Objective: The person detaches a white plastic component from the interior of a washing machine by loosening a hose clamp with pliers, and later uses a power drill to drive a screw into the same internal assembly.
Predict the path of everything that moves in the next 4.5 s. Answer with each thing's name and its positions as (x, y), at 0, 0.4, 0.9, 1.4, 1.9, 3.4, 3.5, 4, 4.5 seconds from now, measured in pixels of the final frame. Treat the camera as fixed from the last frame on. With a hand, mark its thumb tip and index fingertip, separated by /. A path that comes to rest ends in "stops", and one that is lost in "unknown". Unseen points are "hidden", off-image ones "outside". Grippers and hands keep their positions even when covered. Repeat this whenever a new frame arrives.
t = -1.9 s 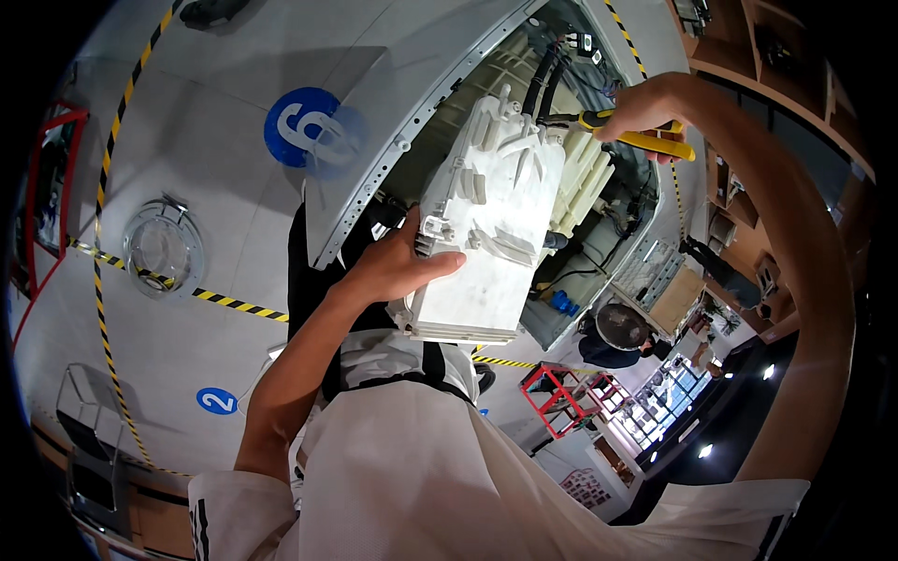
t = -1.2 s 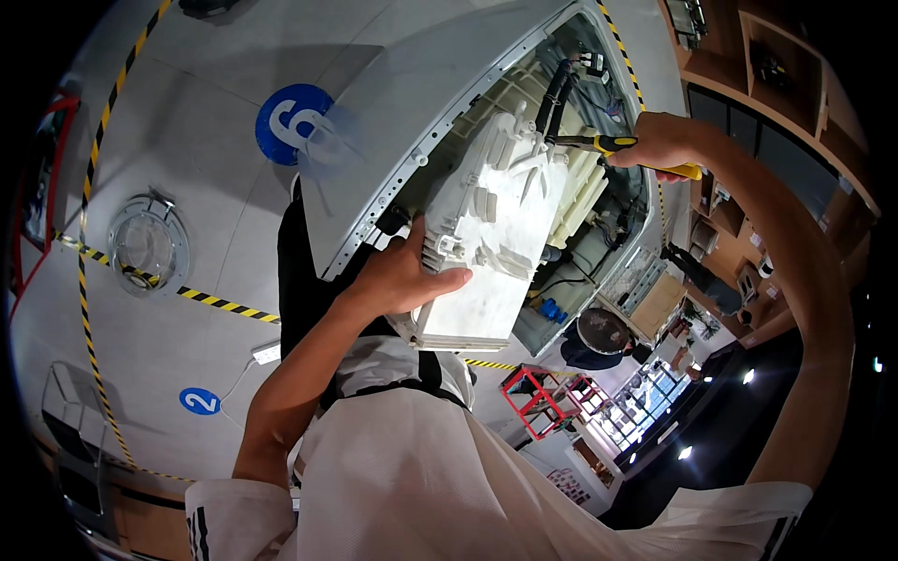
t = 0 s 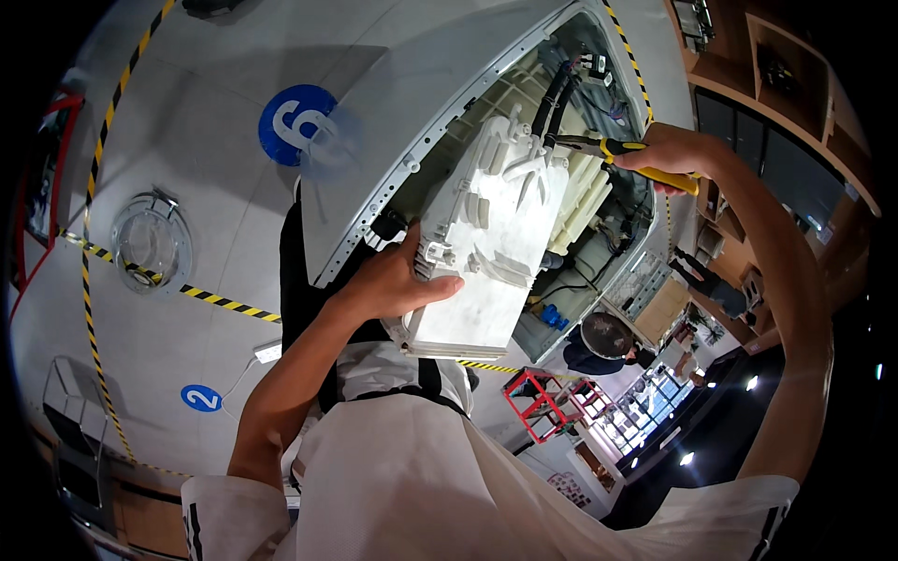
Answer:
yellow-handled pliers: (622, 153) (624, 143) (623, 141) (616, 165) (616, 139) (624, 173) (629, 182) (570, 223) (571, 234)
left hand: (457, 287)/(425, 222) (455, 289)/(429, 225) (452, 289)/(429, 228) (451, 286)/(425, 222) (456, 288)/(431, 228) (450, 283)/(427, 229) (444, 282)/(425, 232) (439, 276)/(421, 244) (438, 273)/(416, 242)
right hand: (619, 162)/(655, 175) (624, 155)/(656, 163) (623, 152)/(653, 161) (616, 170)/(631, 191) (622, 155)/(643, 161) (619, 185)/(634, 188) (621, 190)/(631, 197) (554, 224)/(564, 229) (574, 191)/(574, 190)

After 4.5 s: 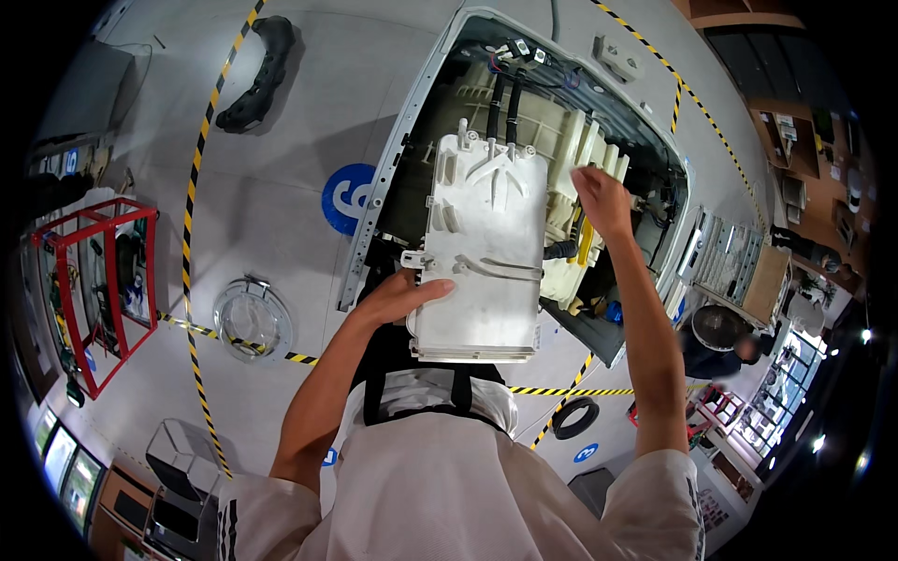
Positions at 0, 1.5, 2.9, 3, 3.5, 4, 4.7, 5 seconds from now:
white plastic detergent dispenser housing: (481, 248) (494, 249) (471, 240) (465, 236) (455, 242) (451, 239) (458, 239) (470, 240)
left hand: (449, 286)/(440, 268) (466, 286)/(450, 260) (468, 118)/(466, 112) (481, 112)/(488, 108) (480, 140)/(487, 135) (484, 138)/(493, 135) stops
right hand: (570, 175)/(577, 175) (565, 165)/(571, 170) (486, 283)/(505, 256) (480, 284)/(499, 262) (467, 296)/(490, 297) (456, 292)/(479, 298) (467, 291)/(481, 295) (478, 293)/(502, 299)

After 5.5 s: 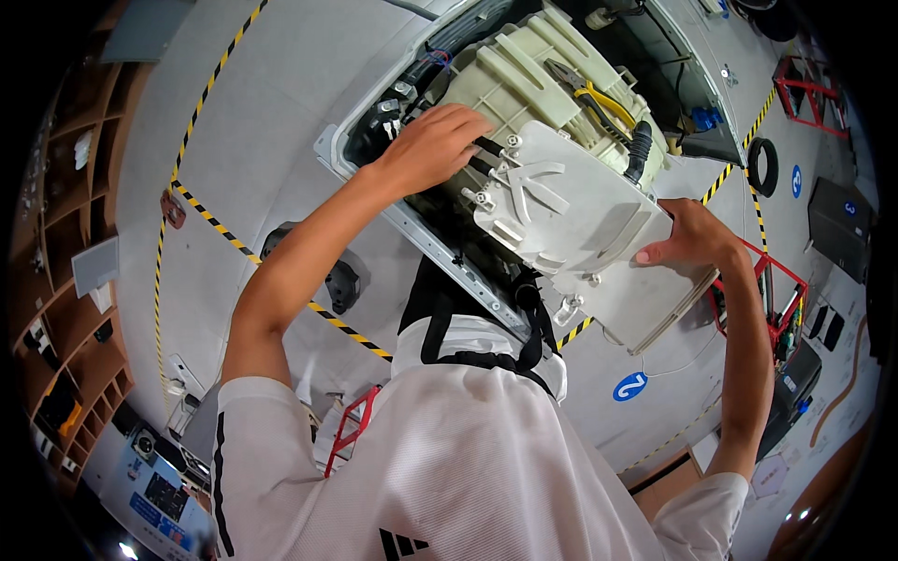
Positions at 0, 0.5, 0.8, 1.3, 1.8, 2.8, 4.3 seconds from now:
white plastic detergent dispenser housing: (589, 227) (569, 248) (556, 263) (562, 256) (563, 252) (610, 201) (607, 231)
left hand: (473, 153)/(484, 132) (459, 171)/(466, 164) (457, 167)/(464, 161) (456, 167)/(459, 164) (459, 162)/(461, 160) (436, 214)/(439, 205) (537, 231)/(576, 234)
right hand: (639, 264)/(646, 219) (624, 277)/(623, 247) (613, 287)/(609, 260) (615, 290)/(618, 256) (615, 288)/(628, 248) (664, 223)/(661, 181) (649, 204)/(649, 185)

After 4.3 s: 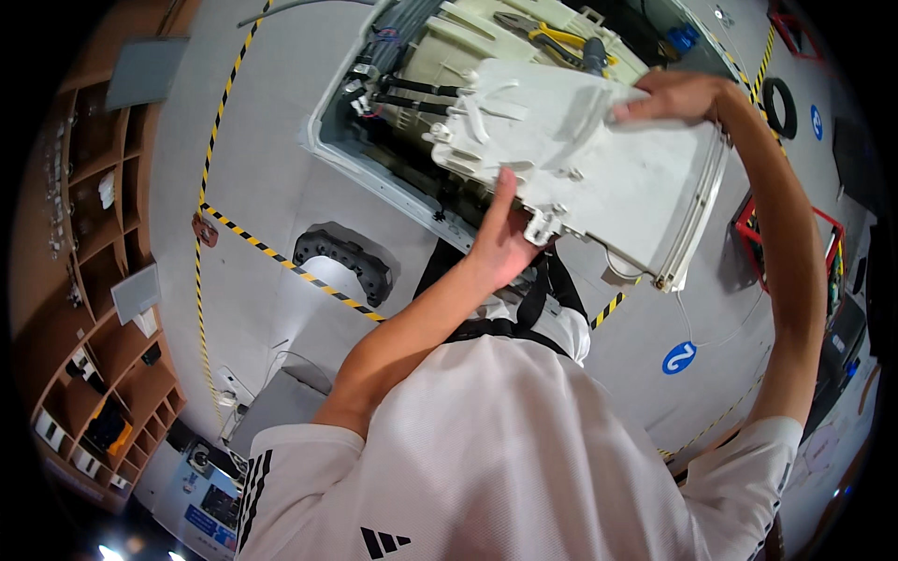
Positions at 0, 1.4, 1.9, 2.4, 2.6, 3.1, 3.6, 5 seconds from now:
white plastic detergent dispenser housing: (582, 157) (378, 205) (525, 212) (545, 206) (551, 191) (598, 105) (594, 72) (563, 16)
left hand: (494, 165)/(552, 169) (426, 219)/(449, 201) (422, 216)/(474, 191) (452, 217)/(490, 215) (488, 230)/(506, 220) (557, 166)/(566, 163) (602, 110)/(591, 112) (611, 30)/(586, 46)
right hand: (617, 116)/(627, 107) (598, 227)/(588, 226) (651, 214)/(610, 200) (654, 229)/(618, 204) (677, 213)/(639, 184) (723, 82)/(674, 69) (656, 184)/(641, 185) (604, 309)/(600, 307)

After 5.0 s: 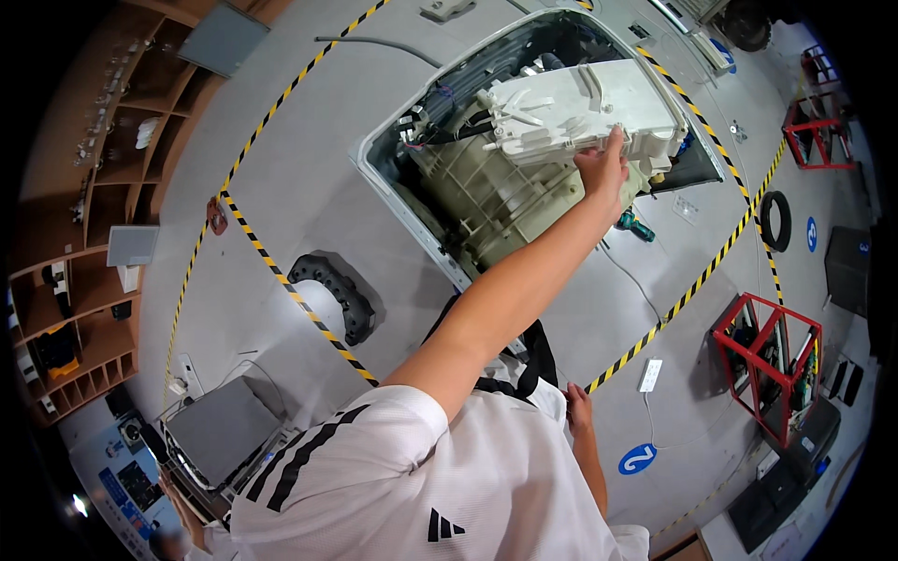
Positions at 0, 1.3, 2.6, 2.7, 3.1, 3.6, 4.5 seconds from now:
white plastic detergent dispenser housing: (586, 112) (590, 134) (628, 149) (620, 128) (578, 98) (598, 115) (613, 142)
left hand: (619, 128)/(599, 140) (564, 141)/(563, 146) (608, 175)/(600, 177) (607, 153)/(599, 155) (623, 103)/(592, 100) (638, 147)/(601, 133) (632, 193)/(595, 185)
right hand: (571, 384)/(567, 384) (585, 435)/(576, 434) (692, 356)/(685, 358) (695, 353)/(689, 355) (719, 340)/(713, 343) (716, 329)/(708, 330) (713, 327)/(705, 328)

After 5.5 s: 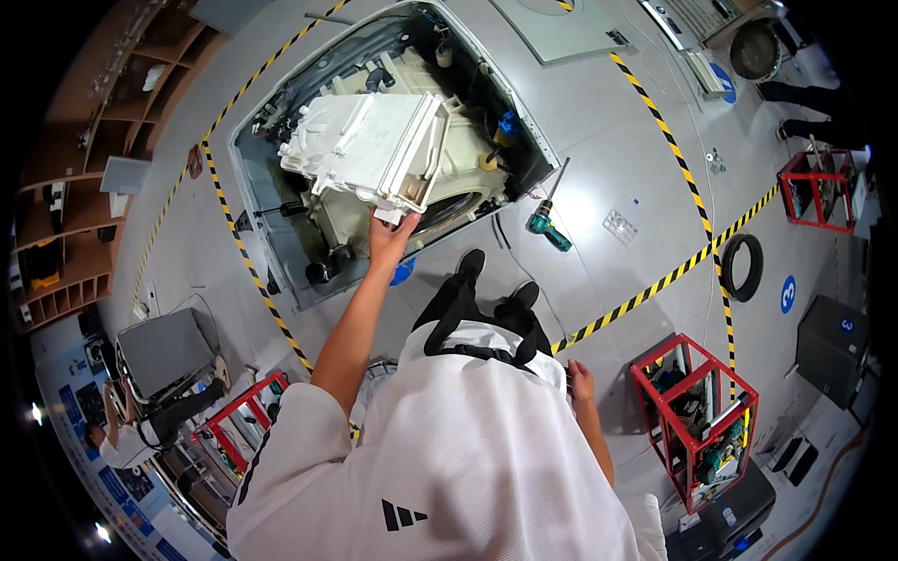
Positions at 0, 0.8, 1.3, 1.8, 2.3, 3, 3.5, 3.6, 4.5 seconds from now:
white plastic detergent dispenser housing: (368, 146) (312, 244) stops
teal cordless power drill: (544, 226) (544, 226) (544, 226) (539, 224) (548, 227) (581, 360) (421, 445) (416, 449) (490, 442)
left hand: (416, 215)/(395, 198) (413, 248)/(400, 237) (447, 339)/(444, 328) (433, 330)/(431, 325) (450, 333)/(446, 330) (486, 325)/(496, 330) (426, 369)/(451, 378) (421, 373)/(446, 383) (350, 301)/(333, 279)
right hand: (571, 358)/(567, 360) (566, 346)/(562, 348) (546, 282)/(552, 282) (553, 239)/(556, 234) (560, 254)/(568, 239) (572, 406)/(581, 388) (421, 472)/(438, 440) (416, 469)/(435, 436) (476, 437)/(487, 416)

